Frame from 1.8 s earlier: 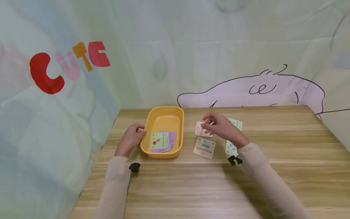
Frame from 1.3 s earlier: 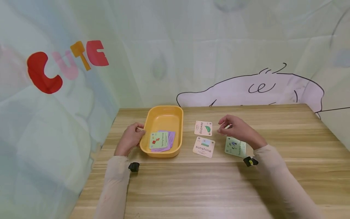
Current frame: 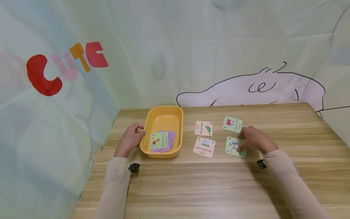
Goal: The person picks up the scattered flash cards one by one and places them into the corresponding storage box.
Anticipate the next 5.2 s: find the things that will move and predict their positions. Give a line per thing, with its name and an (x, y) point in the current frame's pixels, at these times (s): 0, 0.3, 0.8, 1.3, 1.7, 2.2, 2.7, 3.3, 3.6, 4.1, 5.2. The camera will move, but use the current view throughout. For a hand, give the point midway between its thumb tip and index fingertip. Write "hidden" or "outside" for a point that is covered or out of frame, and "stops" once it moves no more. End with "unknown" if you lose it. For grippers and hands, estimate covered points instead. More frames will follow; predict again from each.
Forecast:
green flash card with blue picture: (236, 147) (236, 147) (236, 147) (236, 147) (236, 147) (236, 147) (236, 147) (237, 147) (237, 146) (236, 143) (235, 133)
right hand: (230, 143) (231, 146) (231, 145) (231, 145) (231, 145) (231, 145) (231, 145) (230, 144) (230, 142) (229, 138) (229, 127)

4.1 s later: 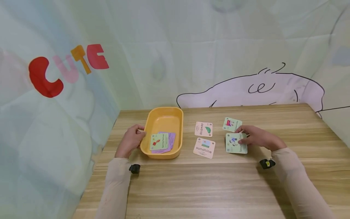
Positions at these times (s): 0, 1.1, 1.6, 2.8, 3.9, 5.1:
green flash card with blue picture: (236, 144) (235, 133) (227, 129) (202, 125) (183, 125) (171, 131)
right hand: (229, 138) (229, 128) (221, 124) (197, 119) (178, 120) (166, 125)

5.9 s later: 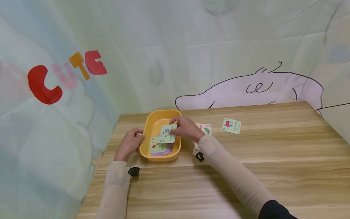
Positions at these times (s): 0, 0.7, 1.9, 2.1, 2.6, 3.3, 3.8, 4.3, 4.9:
right hand: (163, 129) (163, 129) (166, 125) (173, 123) (195, 121) (217, 118) (222, 121) (223, 124) (223, 124)

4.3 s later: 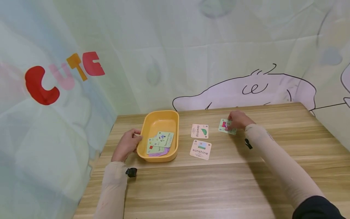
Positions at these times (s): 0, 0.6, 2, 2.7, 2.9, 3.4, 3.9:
green flash card with red-pink picture: (227, 127) (228, 127) (227, 126) (223, 123) (222, 123) (214, 123) (205, 125)
right hand: (220, 124) (220, 124) (218, 122) (215, 119) (214, 118) (206, 118) (196, 120)

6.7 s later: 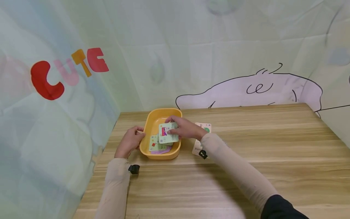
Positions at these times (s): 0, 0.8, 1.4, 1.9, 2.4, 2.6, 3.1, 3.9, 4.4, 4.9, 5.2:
green flash card with red-pink picture: (168, 133) (167, 133) (165, 144) stops
peach sunshine flash card: (197, 148) (197, 148) (197, 148) (197, 148) (197, 148) (197, 148) (197, 148) (206, 149) stops
right hand: (160, 128) (160, 128) (160, 129) (167, 126) (180, 127) (185, 128) (195, 133) (198, 144) stops

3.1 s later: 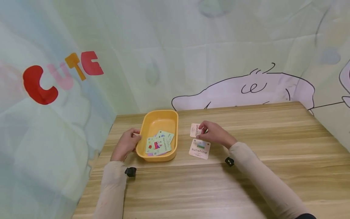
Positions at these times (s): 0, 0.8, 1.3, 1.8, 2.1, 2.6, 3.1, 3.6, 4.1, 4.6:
peach sunshine flash card: (200, 149) (199, 149) (200, 149) (200, 149) (200, 149) (201, 148) (202, 146) (203, 142) (203, 139) (203, 135)
right hand: (191, 133) (195, 144) (195, 146) (195, 146) (195, 145) (195, 145) (196, 142) (196, 137) (197, 134) (197, 131)

